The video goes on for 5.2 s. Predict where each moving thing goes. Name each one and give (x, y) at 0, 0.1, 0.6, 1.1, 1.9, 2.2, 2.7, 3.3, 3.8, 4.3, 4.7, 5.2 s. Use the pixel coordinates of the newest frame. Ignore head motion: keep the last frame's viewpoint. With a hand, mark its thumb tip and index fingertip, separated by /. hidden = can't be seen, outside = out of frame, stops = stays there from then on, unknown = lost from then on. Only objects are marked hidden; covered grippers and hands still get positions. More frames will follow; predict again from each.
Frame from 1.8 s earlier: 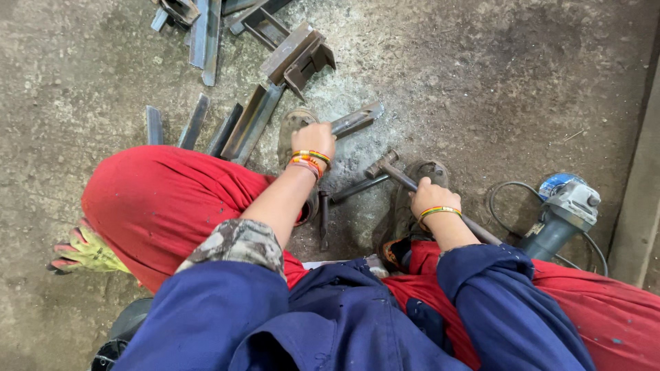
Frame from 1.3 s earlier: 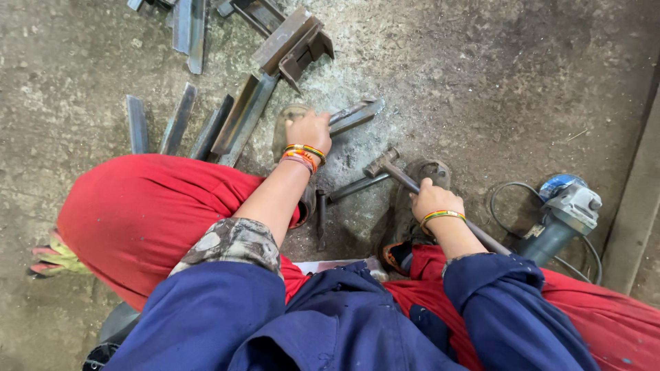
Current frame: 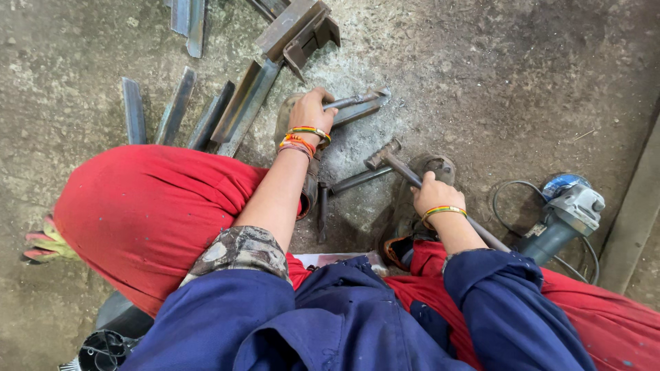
steel hammer: (435, 196) (435, 196) (432, 195) (371, 137) (324, 176) (333, 175) (355, 173) (336, 186) (345, 182) (360, 178) (374, 174) (365, 177)
steel chisel with twisted tip: (342, 103) (341, 102) (344, 91) (349, 92) (357, 102) (350, 103) (352, 102) (353, 106) (355, 107) (361, 104) (368, 104) (357, 107)
left hand: (335, 110)/(330, 101) (334, 110)/(329, 101) (331, 87)/(317, 74) (344, 95)/(336, 92) (356, 100)/(356, 106) (349, 98)/(348, 103) (352, 100)/(349, 98) (353, 103)/(348, 100) (355, 105)/(352, 101) (363, 103)/(359, 99) (366, 104)/(359, 104) (355, 107)/(351, 104)
right hand: (413, 189)/(430, 186) (413, 189)/(430, 187) (411, 189)/(430, 186) (370, 152)/(389, 155) (315, 184)/(328, 166) (319, 180)/(339, 171) (340, 174)/(359, 172) (327, 195)/(348, 186) (329, 189)/(350, 174) (348, 186)/(369, 180) (357, 176)/(378, 175) (350, 181)/(372, 180)

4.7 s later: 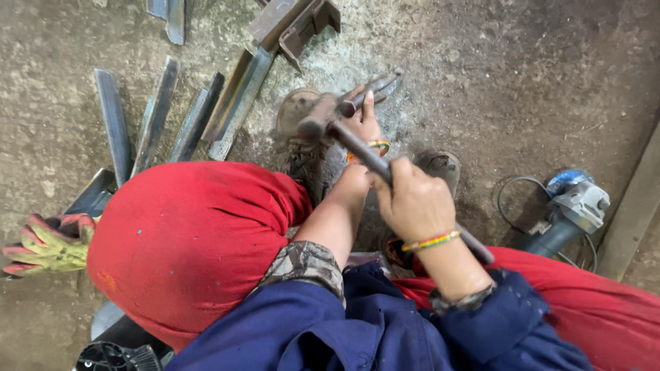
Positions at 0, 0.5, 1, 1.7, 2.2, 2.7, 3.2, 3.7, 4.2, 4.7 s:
steel hammer: (390, 173) (380, 177) (378, 176) (366, 194) (365, 196) (379, 189) (397, 177) (369, 194) (392, 182) (394, 176)
right hand: (372, 176)/(394, 174) (365, 182)/(388, 180) (363, 182)/(386, 178) (358, 208)/(380, 193) (353, 206)/(375, 192) (378, 193)/(390, 184) (376, 173)/(401, 175) (352, 200)/(378, 195) (362, 181)/(389, 182) (371, 174)/(397, 175)

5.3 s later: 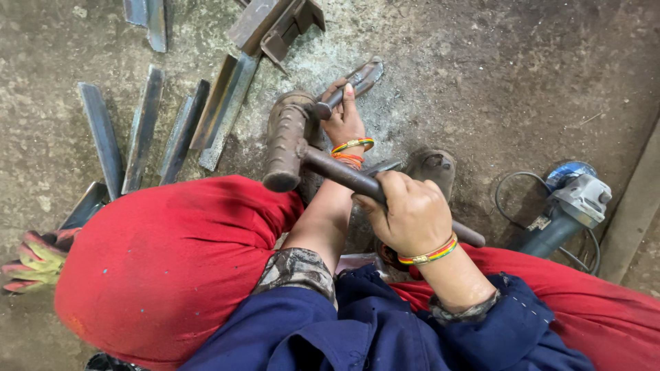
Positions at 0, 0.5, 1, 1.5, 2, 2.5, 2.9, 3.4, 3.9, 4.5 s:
steel hammer: (369, 188) (370, 188) (382, 184) (368, 187) (378, 179) (363, 195) (361, 195) (383, 174) (363, 191) (352, 186)
steel chisel with twisted tip: (346, 89) (346, 89) (354, 84) (343, 86) (351, 86) (349, 83) (346, 88) (351, 78) (345, 82) (336, 79)
left hand: (347, 89)/(345, 83) (347, 87)/(344, 81) (359, 88)/(354, 78) (344, 84)/(341, 79) (356, 84)/(352, 78) (352, 81)/(347, 75) (350, 85)/(346, 78) (353, 80)/(349, 76) (348, 83)/(342, 74) (336, 75)/(333, 71)
right hand: (356, 198)/(380, 184) (357, 198)/(380, 186) (359, 179)/(387, 178) (354, 194)/(377, 187) (358, 179)/(385, 175) (348, 204)/(372, 191) (346, 205)/(370, 189) (362, 175)/(391, 176) (353, 198)/(377, 187) (340, 188)/(370, 180)

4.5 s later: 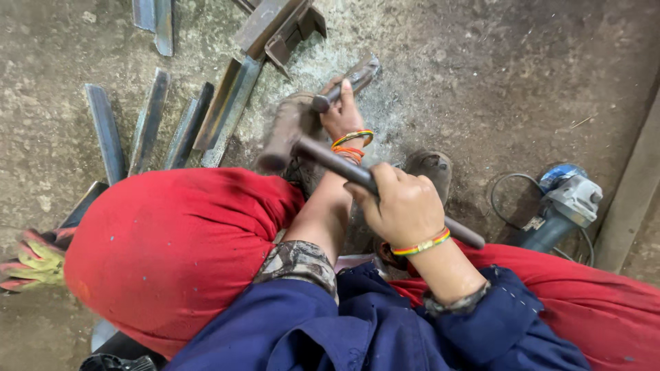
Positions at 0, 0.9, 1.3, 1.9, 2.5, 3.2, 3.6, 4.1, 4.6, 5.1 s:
steel hammer: (366, 180) (368, 219) (363, 247) (363, 247) (363, 247) (386, 207) (387, 206) (393, 199) (551, 186) (320, 283)
steel chisel with twisted tip: (344, 88) (301, 145) (292, 217) (276, 224) (316, 162) (297, 186) (321, 164) (325, 146) (328, 147) (335, 148)
short steel angle iron piece: (359, 82) (359, 82) (359, 82) (300, 131) (270, 154) (304, 222) stops
left hand: (344, 84)/(341, 80) (269, 144)/(285, 143) (261, 222)/(272, 219) (248, 236)/(259, 222) (293, 165)/(309, 166) (285, 183)/(287, 180) (317, 160)/(317, 157) (327, 142)/(323, 139) (328, 144)/(323, 140) (342, 147)/(340, 142)
right hand: (347, 187)/(376, 182) (359, 178)/(363, 172) (339, 155)/(346, 151) (343, 91)/(347, 108) (330, 131)/(326, 143) (396, 167)/(411, 164) (392, 171)/(404, 170) (408, 153)/(406, 158) (625, 104)/(603, 120) (392, 202)/(402, 170)

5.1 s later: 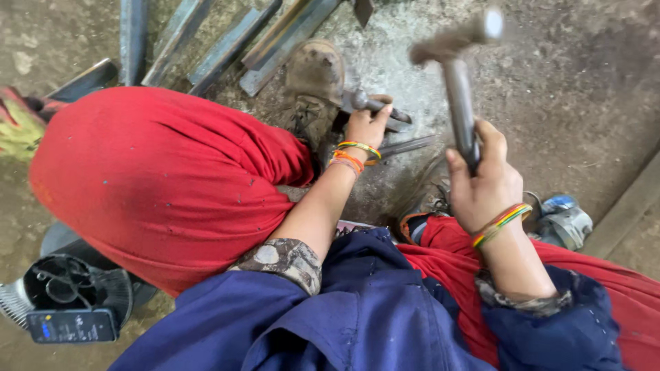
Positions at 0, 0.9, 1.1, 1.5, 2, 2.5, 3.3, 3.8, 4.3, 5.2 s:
steel hammer: (466, 129) (408, 163) (420, 157) (414, 160) (440, 149) (440, 147) (444, 150) (434, 165) (424, 167) (431, 165)
steel chisel with twisted tip: (379, 108) (376, 108) (381, 106) (380, 107) (380, 107) (384, 110) (378, 116) (387, 114) (388, 116) (392, 123)
left hand: (388, 110)/(387, 104) (383, 107)/(383, 101) (387, 109)/(387, 103) (387, 108)/(386, 101) (387, 109)/(386, 102) (391, 110)/(390, 103) (388, 116)/(384, 113) (393, 115)/(393, 110) (396, 117)/(396, 110) (400, 126)/(400, 119)
right hand: (453, 151)/(484, 118) (375, 185)/(382, 145) (390, 178)/(397, 146) (389, 177)/(397, 146) (396, 165)/(406, 142) (401, 167)/(416, 143) (404, 171)/(416, 150) (397, 186)/(410, 157) (389, 189)/(404, 158) (393, 188)/(406, 162)

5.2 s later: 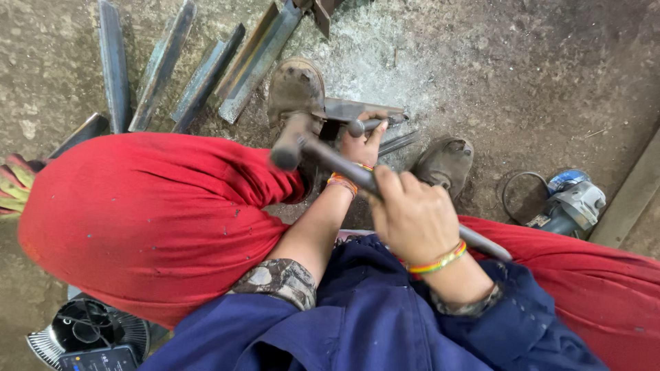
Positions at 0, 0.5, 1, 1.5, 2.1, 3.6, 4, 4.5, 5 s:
steel hammer: (379, 185) (376, 198) (391, 190) (387, 200) (408, 189) (524, 143) (395, 185) (387, 201) (403, 192)
steel chisel with twisted tip: (375, 125) (366, 121) (383, 122) (377, 125) (378, 125) (361, 115) (369, 125) (372, 125) (375, 128)
left hand: (384, 127)/(383, 120) (373, 120)/(371, 112) (387, 125)/(388, 118) (383, 125)/(382, 118) (385, 127)/(382, 119) (365, 116)/(366, 111) (369, 124)/(369, 124) (377, 127)/(376, 122) (379, 129)/(378, 122)
right hand: (374, 198)/(380, 171) (371, 210)/(378, 181) (384, 197)/(397, 172) (382, 213)/(393, 186) (395, 194)/(404, 173) (513, 131)/(515, 137) (380, 194)/(396, 176) (377, 209)/(389, 183) (388, 191)/(403, 179)

